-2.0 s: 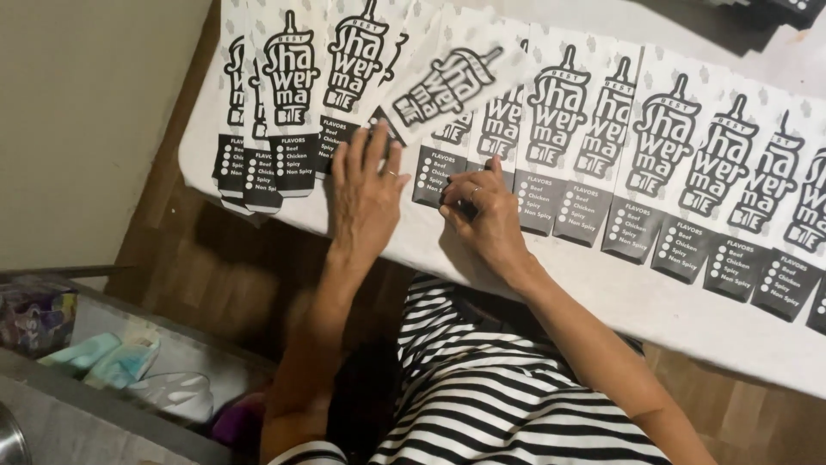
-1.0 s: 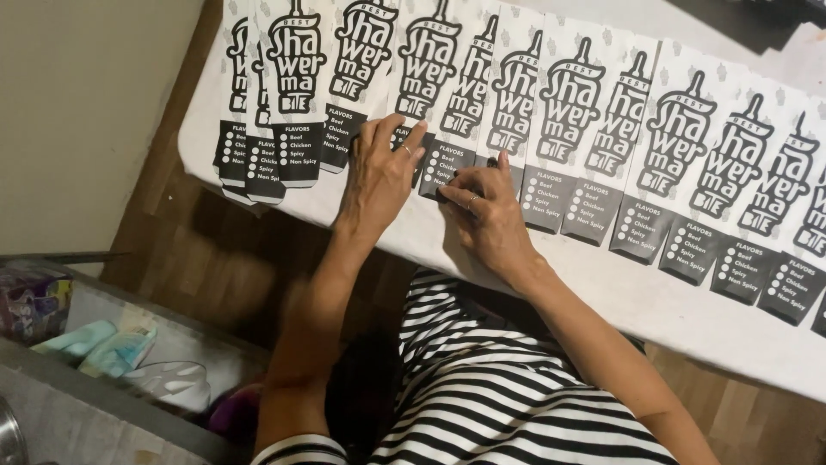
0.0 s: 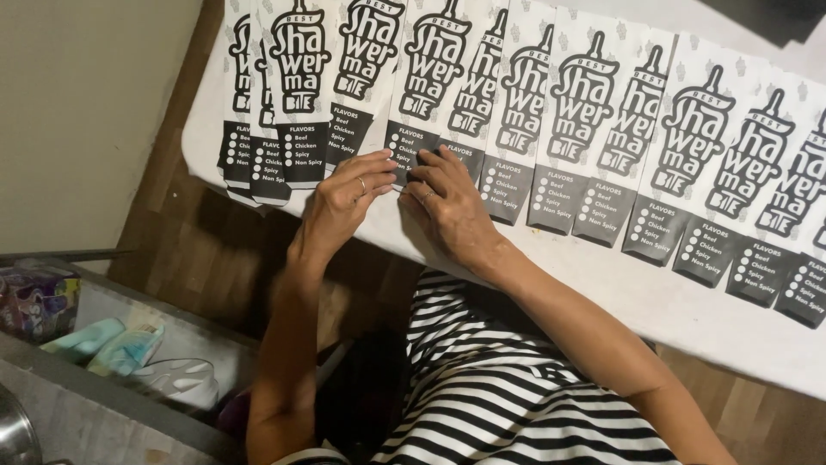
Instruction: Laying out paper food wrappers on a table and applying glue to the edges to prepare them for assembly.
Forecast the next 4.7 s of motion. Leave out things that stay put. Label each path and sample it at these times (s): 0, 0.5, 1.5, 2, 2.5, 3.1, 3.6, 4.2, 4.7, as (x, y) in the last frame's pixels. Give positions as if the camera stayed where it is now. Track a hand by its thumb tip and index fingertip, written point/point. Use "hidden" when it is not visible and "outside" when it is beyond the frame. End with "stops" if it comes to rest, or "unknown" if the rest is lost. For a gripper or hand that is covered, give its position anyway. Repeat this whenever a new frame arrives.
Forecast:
black and white shawarma paper wrapper: (426, 80) (426, 81) (492, 101) stops
left hand: (391, 187)/(393, 183) (397, 178)/(391, 178) (538, 217)/(559, 223) outside outside outside outside outside outside

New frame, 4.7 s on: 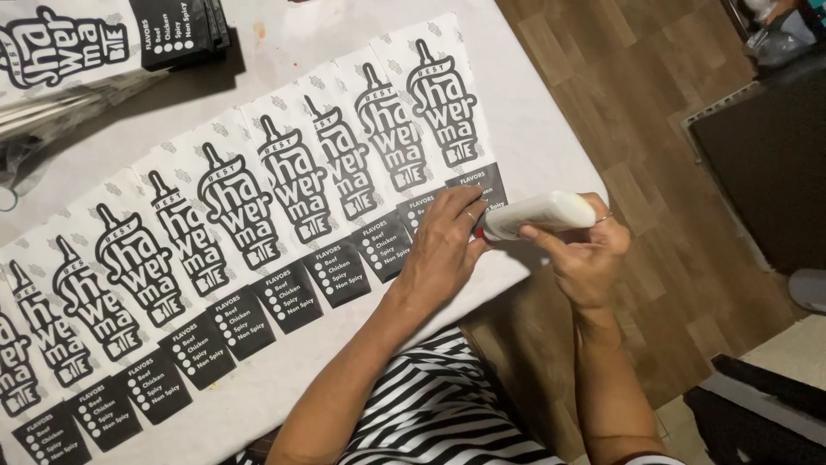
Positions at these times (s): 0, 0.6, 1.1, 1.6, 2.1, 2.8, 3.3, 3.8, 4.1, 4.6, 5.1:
white glue bottle with red nozzle: (539, 216) (562, 212) (557, 212) (571, 207) (575, 210) (568, 217) (496, 231) (528, 226) (491, 235) (520, 230) (443, 251)
left hand: (489, 244)/(484, 203) (482, 222)/(484, 206) (458, 221)/(483, 209) (459, 219)/(482, 208) (457, 216)/(482, 209) (424, 236)/(430, 221) (442, 275)/(428, 237) (435, 253)/(427, 238) (415, 244)/(427, 241) (392, 249)/(402, 238) (399, 295)/(385, 262)
right hand: (529, 228)/(559, 208) (544, 220)/(580, 205) (543, 220)/(575, 204) (557, 211)/(590, 196) (559, 214)/(594, 202) (564, 221)/(591, 205) (486, 244)/(510, 226) (514, 235)/(542, 219) (482, 242)/(506, 224) (511, 236)/(536, 217) (436, 266)/(454, 242)

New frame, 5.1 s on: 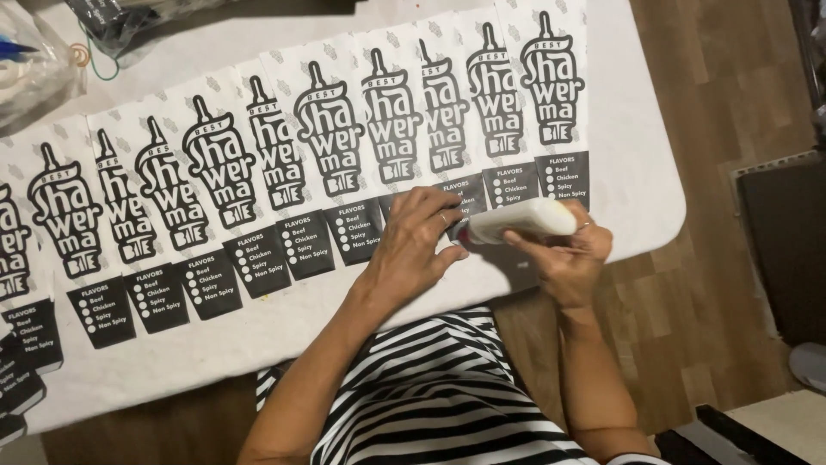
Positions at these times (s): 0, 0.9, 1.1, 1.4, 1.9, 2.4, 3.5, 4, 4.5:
white glue bottle with red nozzle: (519, 222) (529, 221) (568, 215) (524, 214) (449, 228) (474, 226) (409, 236) (450, 224) (428, 231)
left hand: (464, 254)/(460, 219) (439, 222)/(457, 222) (434, 221)/(455, 222) (404, 236)/(408, 230) (412, 268)/(407, 233) (405, 241)/(407, 232) (364, 280)/(357, 249) (362, 265)/(356, 247) (334, 250)/(357, 247)
right hand: (510, 234)/(537, 214) (516, 230)/(545, 214) (559, 219)/(588, 206) (516, 221)/(542, 207) (447, 243)/(467, 221) (466, 238)/(491, 219) (404, 250)/(424, 227) (445, 235)/(466, 215) (420, 242)/(441, 217)

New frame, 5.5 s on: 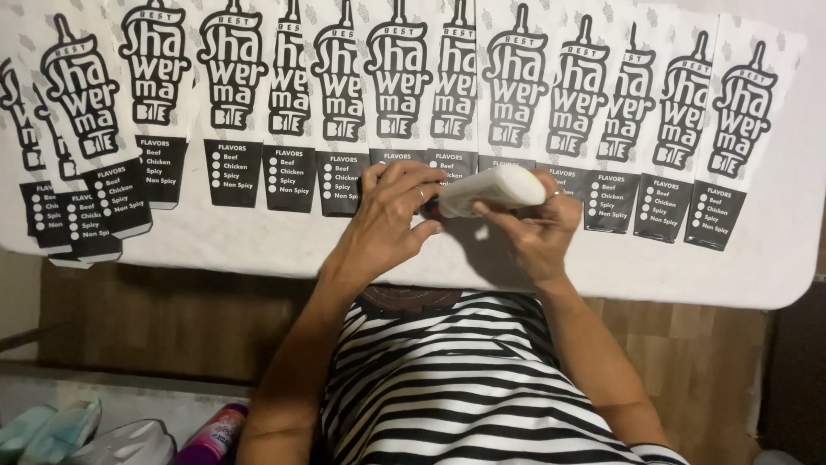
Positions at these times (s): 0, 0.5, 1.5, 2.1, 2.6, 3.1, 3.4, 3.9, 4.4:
white glue bottle with red nozzle: (490, 192) (509, 194) (466, 189) (490, 188) (466, 189) (443, 178) (397, 185) (422, 181) (386, 184)
left hand: (442, 227)/(442, 194) (438, 201)/(444, 192) (391, 224)/(390, 194) (393, 208)/(387, 189) (375, 197)/(387, 191) (338, 208)/(336, 196) (339, 228)/(336, 197) (338, 217)/(335, 198) (314, 207)/(337, 202)
right hand: (480, 208)/(510, 187) (498, 206)/(529, 187) (459, 204)/(485, 178) (485, 201)/(511, 180) (462, 202)/(488, 176) (438, 190)/(465, 165) (392, 203)/(410, 174) (415, 198)/(436, 170) (381, 203)/(402, 177)

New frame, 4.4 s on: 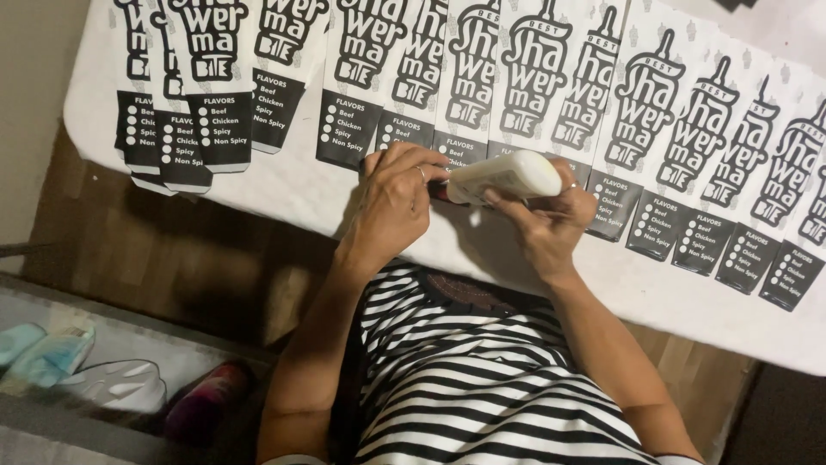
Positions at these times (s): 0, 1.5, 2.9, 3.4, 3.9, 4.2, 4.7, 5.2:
white glue bottle with red nozzle: (503, 178) (480, 155) (364, 124) (408, 130) (355, 125) (427, 134) (740, 215) (804, 326)
left hand: (418, 185)/(442, 185) (383, 181)/(393, 164) (320, 169)/(328, 146) (325, 161)/(330, 144) (300, 153)/(324, 143) (298, 149)/(332, 141) (263, 182)/(270, 167) (649, 237)/(633, 247)
right hand: (491, 196)/(525, 175) (473, 171)/(499, 144) (359, 140)/(380, 109) (399, 146)/(420, 117) (351, 146)/(369, 114) (421, 149)/(445, 117) (754, 213)/(782, 205) outside

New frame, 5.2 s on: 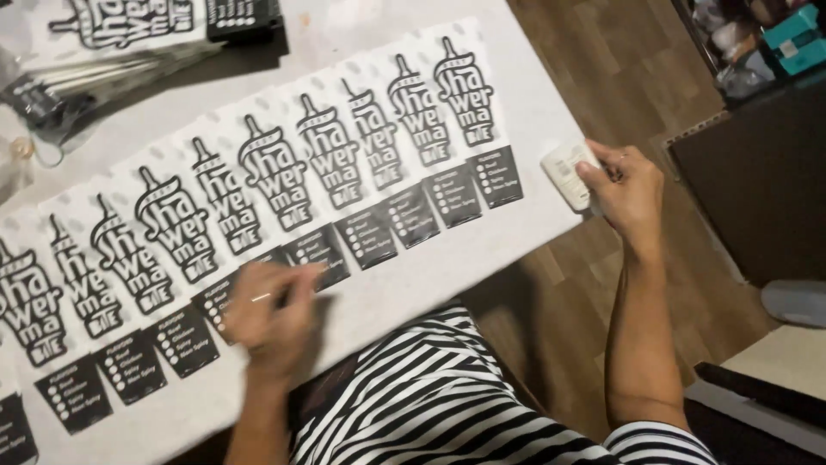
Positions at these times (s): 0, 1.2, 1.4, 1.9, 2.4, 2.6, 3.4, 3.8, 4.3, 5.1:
white glue bottle with red nozzle: (573, 176) (590, 154) stops
black and white shawarma paper wrapper: (471, 112) (493, 130) (494, 133) (490, 134) (495, 133) (498, 131) (501, 127) (501, 126) (502, 128) (512, 90)
black and white shawarma paper wrapper: (425, 127) (425, 127) (425, 127) (425, 127) (425, 127) (425, 127) (425, 127) (425, 127) (425, 127) (456, 137)
left hand: (314, 263)/(307, 282) (526, 229)/(523, 216) (524, 232)/(520, 224) (515, 227)/(505, 230) (519, 220)/(510, 223) (515, 221)/(511, 216) (511, 223)/(516, 209) (526, 220)/(519, 211) (499, 229)/(514, 219) (490, 250)/(485, 228)
right hand: (583, 166)/(589, 142) (560, 227)/(543, 216) (574, 237)/(543, 223) (543, 212)/(544, 216) (533, 202)/(545, 197) (540, 202)/(547, 197) (538, 198)/(544, 191) (544, 195)/(546, 190) (549, 200)/(543, 192) (502, 235)/(499, 215)

